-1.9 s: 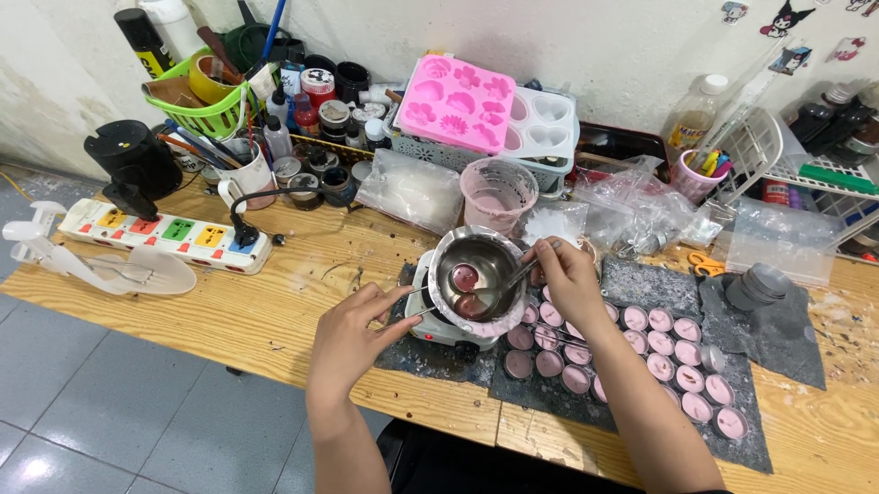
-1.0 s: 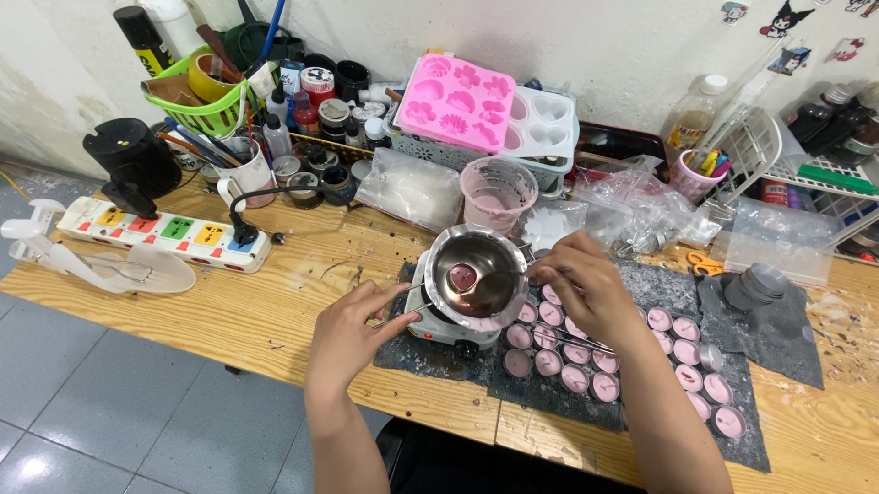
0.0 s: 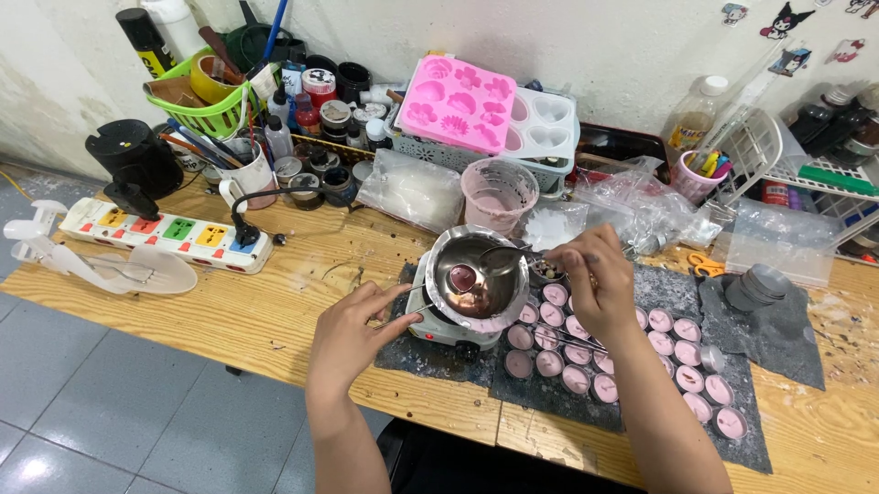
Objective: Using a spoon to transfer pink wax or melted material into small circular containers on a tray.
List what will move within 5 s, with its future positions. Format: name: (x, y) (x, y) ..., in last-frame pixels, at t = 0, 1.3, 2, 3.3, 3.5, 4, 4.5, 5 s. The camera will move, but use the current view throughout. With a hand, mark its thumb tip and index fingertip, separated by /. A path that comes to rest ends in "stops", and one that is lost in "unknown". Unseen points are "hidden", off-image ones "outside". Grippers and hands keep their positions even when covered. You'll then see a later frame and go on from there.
metal spoon: (519, 254) (503, 270) (499, 285) stops
metal tweezers: (570, 339) (570, 339) (574, 347) (490, 297) (490, 299) (496, 277) (496, 272) (486, 293)
small metal tealight cup: (463, 277) (463, 277) (463, 277) (463, 277) (463, 277) (470, 293) stops
right hand: (567, 247)/(553, 254) (515, 276)/(512, 269) (582, 361)/(583, 337) (524, 291)/(513, 291) (524, 292)/(512, 295) (520, 277)/(517, 273) (531, 276)/(522, 274) (511, 291)/(513, 288)

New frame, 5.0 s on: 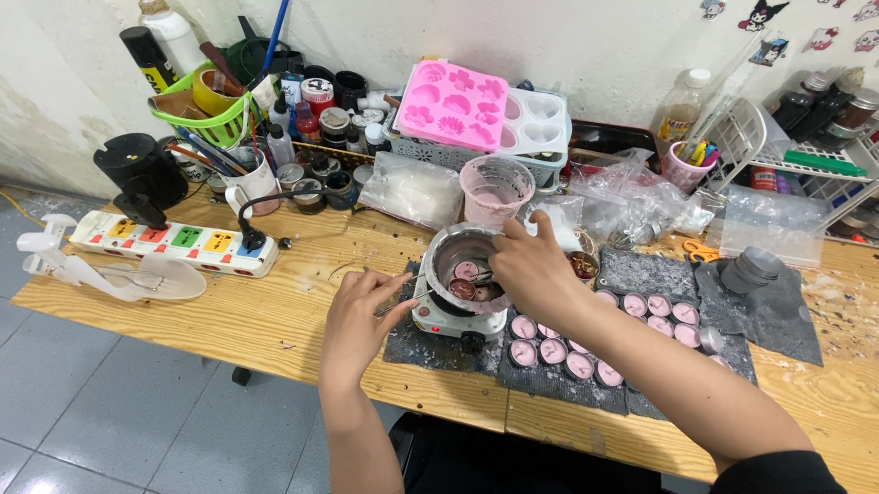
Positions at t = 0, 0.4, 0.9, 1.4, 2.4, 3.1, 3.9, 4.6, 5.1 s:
metal tweezers: (485, 273) (501, 272) (542, 291) (544, 293) (554, 293) (648, 300) (736, 308) (761, 334) (773, 339)
small metal tealight cup: (468, 272) (482, 274) (498, 283) (503, 283) (512, 279) (614, 295) (713, 311) stops
right hand: (509, 277)/(510, 274) (537, 278)/(527, 278) (555, 310)/(558, 300) (560, 312)/(564, 302) (565, 311)/(570, 300) (641, 297)/(647, 289) (762, 308)/(761, 311) (765, 345)/(774, 341) (777, 349)/(782, 345)

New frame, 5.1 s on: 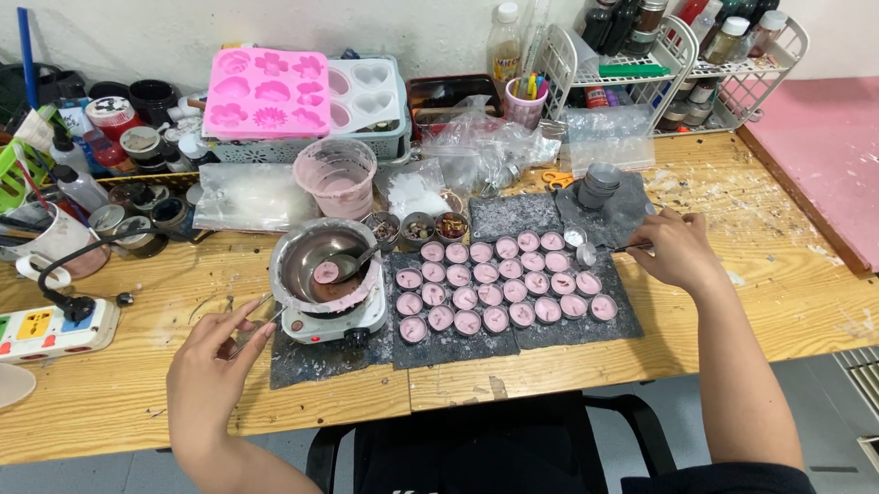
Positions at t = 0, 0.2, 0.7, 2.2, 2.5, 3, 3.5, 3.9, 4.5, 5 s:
metal spoon: (360, 261) (360, 261) (360, 261) (360, 261) (360, 261) (360, 261) (360, 261) (336, 241) (338, 257) (341, 243)
metal tweezers: (625, 248) (623, 249) (613, 244) (451, 251) (448, 252) (426, 295) (416, 305) stops
right hand: (631, 256)/(635, 251) (630, 254)/(634, 249) (620, 251)/(625, 244) (447, 256)/(445, 252) (442, 258)/(444, 249) (442, 301)/(424, 291) (395, 259)/(389, 227) (358, 240)/(349, 235) (358, 253)/(353, 249) (363, 245)/(358, 240)

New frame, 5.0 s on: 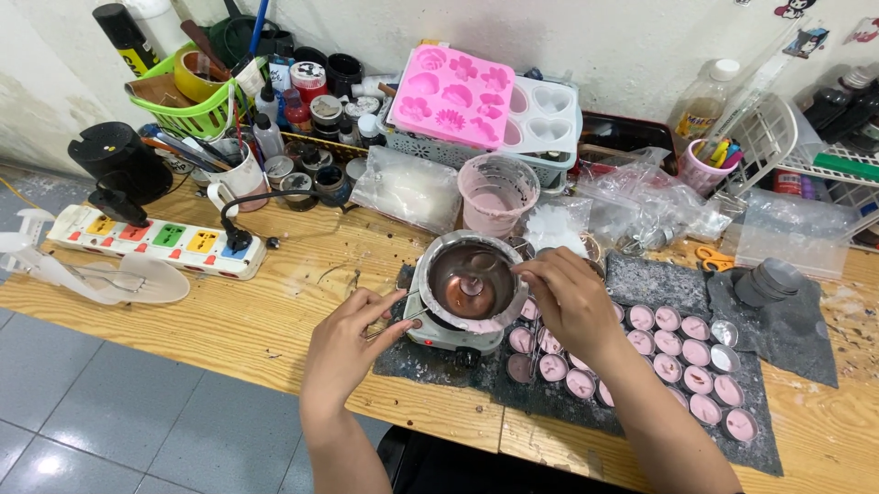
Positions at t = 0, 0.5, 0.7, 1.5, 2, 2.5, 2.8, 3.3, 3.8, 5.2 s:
metal spoon: (500, 265) (505, 288) (514, 270) (502, 275) stops
pink wax disc with wick: (471, 285) (469, 305) (473, 281) (480, 295) hidden hidden hidden hidden hidden hidden
right hand: (523, 276)/(520, 269) (544, 254)/(529, 265) (563, 246)/(548, 254) (529, 283)/(525, 277) (529, 282)/(526, 274) (520, 279)/(520, 274) (529, 274)/(525, 268) (518, 284)/(519, 277) stops

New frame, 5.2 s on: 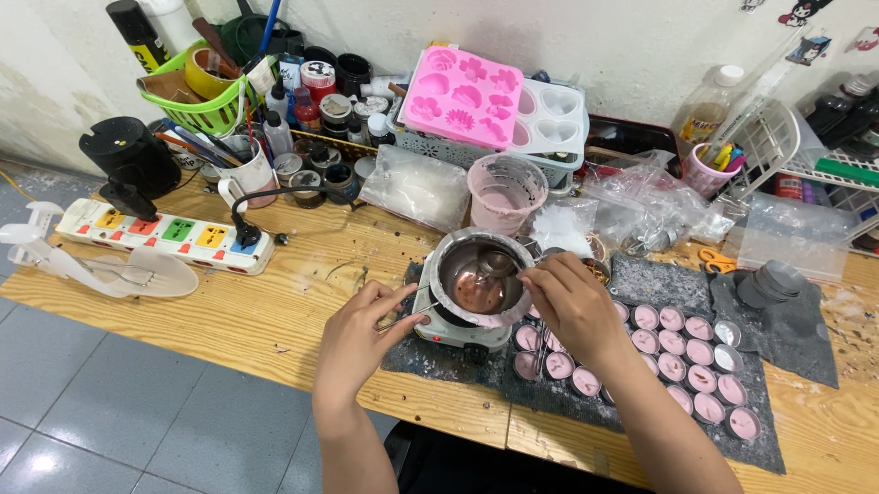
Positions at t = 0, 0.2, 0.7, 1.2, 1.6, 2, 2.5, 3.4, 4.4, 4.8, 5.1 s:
metal spoon: (511, 269) (512, 272) (510, 276) (501, 296) stops
metal tweezers: (543, 344) (543, 344) (543, 344) (543, 344) (543, 344) (544, 345) (560, 339) (466, 239) (681, 223) (662, 234) (665, 228)
right hand: (526, 284)/(528, 274) (528, 284)/(533, 274) (525, 284)/(530, 278) (515, 290)/(522, 286) (569, 279)/(573, 278) (558, 341)/(548, 328) (575, 340)/(569, 321) (459, 252)/(465, 231) (664, 231)/(679, 221) (644, 245)/(654, 238) (646, 236)/(662, 229)

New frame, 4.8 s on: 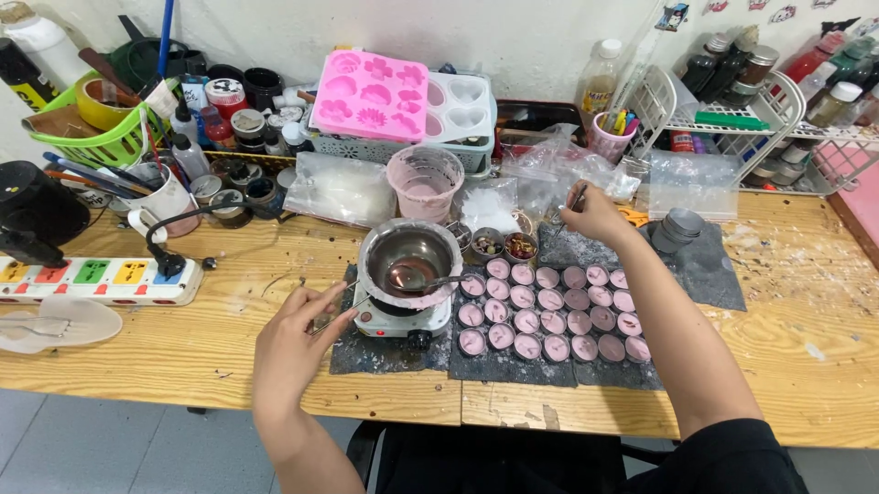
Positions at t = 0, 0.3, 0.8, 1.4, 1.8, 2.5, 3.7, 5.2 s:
metal tweezers: (574, 200) (577, 195) (523, 230) (539, 220) (458, 237) (490, 256) (502, 307) (507, 324)
pink tealight candle: (497, 268) (497, 268) (497, 268) (484, 241) (425, 259) (411, 267) stops
right hand: (561, 213)/(570, 205) (563, 205)/(576, 196) (508, 244)/(518, 237) (526, 227)/(535, 216) (450, 250)/(451, 234) (508, 272)/(509, 255) (498, 329)/(497, 317) (469, 246)/(456, 255)

